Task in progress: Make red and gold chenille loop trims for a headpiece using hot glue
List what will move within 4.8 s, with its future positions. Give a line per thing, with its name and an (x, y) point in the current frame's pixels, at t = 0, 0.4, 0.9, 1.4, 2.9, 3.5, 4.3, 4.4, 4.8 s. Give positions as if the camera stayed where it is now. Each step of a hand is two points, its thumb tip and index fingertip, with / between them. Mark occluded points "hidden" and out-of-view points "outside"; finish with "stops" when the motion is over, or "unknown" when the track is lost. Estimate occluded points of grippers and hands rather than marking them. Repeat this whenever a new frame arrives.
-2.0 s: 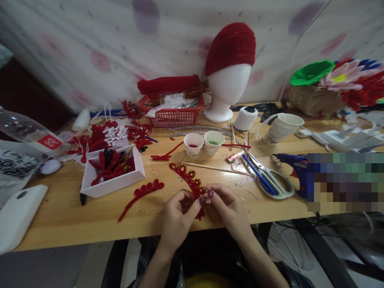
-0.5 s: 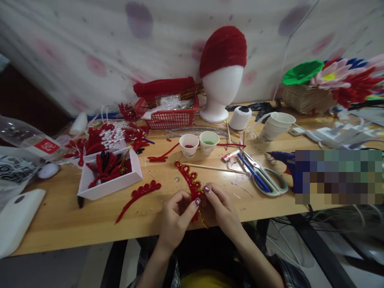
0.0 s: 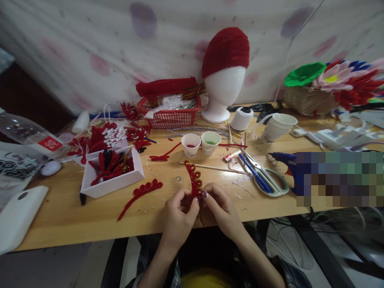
red and gold chenille loop trim: (196, 186) (199, 185) (199, 186) (204, 183) (204, 183) (199, 180) (187, 186) (183, 185) (188, 189)
left hand: (199, 198)/(197, 201) (195, 197)/(198, 194) (195, 201)/(198, 191) (200, 210)/(191, 192) (195, 198)/(198, 197) (194, 199)/(194, 194) (202, 201)/(197, 195) (200, 199)/(195, 191) (205, 204)/(198, 196)

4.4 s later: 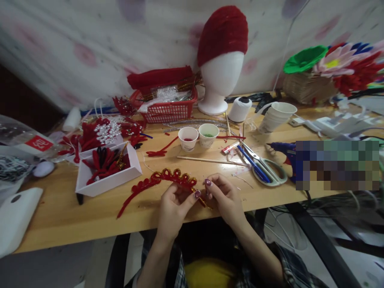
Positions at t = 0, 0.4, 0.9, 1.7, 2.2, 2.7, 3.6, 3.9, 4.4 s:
red and gold chenille loop trim: (181, 179) (187, 183) (187, 182) (190, 183) (197, 190) (200, 191) (196, 184) stops
left hand: (200, 192)/(194, 184) (205, 197)/(198, 189) (200, 191)/(197, 190) (200, 193)/(198, 195) (205, 208)/(199, 211) (202, 207)/(201, 213) (202, 198)/(201, 203) (205, 200)/(198, 201) (202, 195)/(198, 198)
right hand: (206, 181)/(204, 187) (201, 188)/(200, 191) (202, 187)/(203, 190) (204, 185)/(208, 192) (208, 186)/(204, 176) (208, 187)/(203, 185) (204, 198)/(200, 195) (204, 198)/(199, 193) (208, 198)/(203, 193)

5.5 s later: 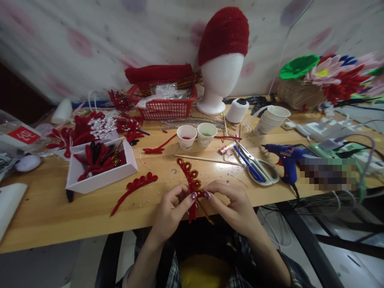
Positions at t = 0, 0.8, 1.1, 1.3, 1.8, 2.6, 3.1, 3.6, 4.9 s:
red and gold chenille loop trim: (192, 181) (192, 181) (192, 179) (192, 183) (191, 182) (188, 179) (190, 181) (186, 181) (184, 183)
blue hot glue gun: (287, 157) (287, 157) (287, 157) (287, 157) (287, 157) (303, 157) (252, 192) (240, 196) hidden
left hand: (196, 192)/(194, 201) (194, 192)/(193, 198) (194, 193)/(196, 195) (200, 195)/(201, 194) (196, 192)/(196, 185) (199, 187)/(199, 185) (198, 190)/(201, 189) (197, 187)/(199, 184) (183, 184)/(183, 177)
right hand: (206, 194)/(200, 197) (207, 194)/(201, 195) (208, 190)/(200, 189) (210, 188)/(200, 187) (221, 186)/(210, 184) (285, 156)/(285, 163) (250, 193)/(234, 199) (211, 201)/(212, 195) unknown

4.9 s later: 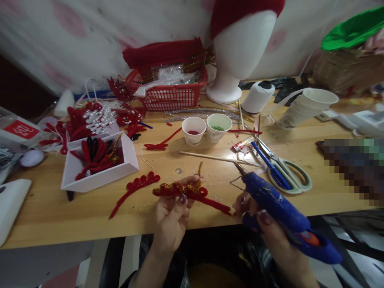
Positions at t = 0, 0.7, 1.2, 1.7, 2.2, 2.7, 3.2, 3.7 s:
red and gold chenille loop trim: (188, 192) (198, 197) (199, 199) (198, 199) (197, 199) (196, 198) (196, 198) (196, 191)
blue hot glue gun: hidden (281, 217) (281, 218) (282, 220) (284, 222) (282, 226) (282, 231) (272, 244)
left hand: (187, 194)/(187, 185) (194, 200)/(198, 192) (195, 201)/(199, 194) (195, 202)/(199, 191) (194, 200)/(195, 190) (192, 199)/(194, 189) (191, 199)/(194, 192) (191, 194)/(192, 189)

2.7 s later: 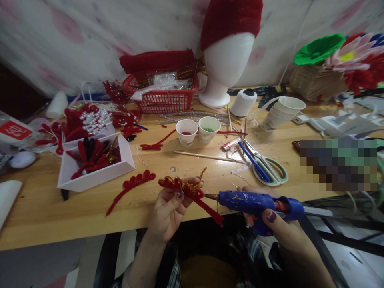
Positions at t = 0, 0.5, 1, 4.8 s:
blue hot glue gun: (258, 207) (258, 211) (246, 218) (244, 216)
right hand: (262, 211)/(252, 225) (257, 219)/(246, 206) (247, 232)/(237, 225) (246, 222)/(239, 222)

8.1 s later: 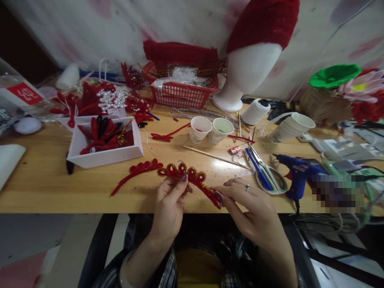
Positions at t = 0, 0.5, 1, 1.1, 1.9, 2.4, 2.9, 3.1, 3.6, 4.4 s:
red and gold chenille loop trim: (190, 176) (191, 176) (189, 176) (189, 176) (188, 178) (190, 176) (194, 170) (197, 172) (188, 182) (170, 164)
left hand: (190, 177)/(183, 177) (193, 177)/(186, 178) (191, 180)/(184, 179) (192, 180)/(184, 178) (191, 182)/(184, 181) (210, 187)/(208, 187) (211, 183)/(210, 186) (211, 185)/(210, 185) (209, 202)/(211, 203) (180, 181)/(178, 180)
right hand: (223, 194)/(212, 195) (224, 195)/(210, 193) (217, 194)/(204, 184) (217, 194)/(204, 183) (214, 193)/(203, 187) (216, 191)/(207, 183) (215, 194)/(204, 188) (214, 200)/(207, 191) (217, 215)/(217, 213) (237, 173)/(230, 173)

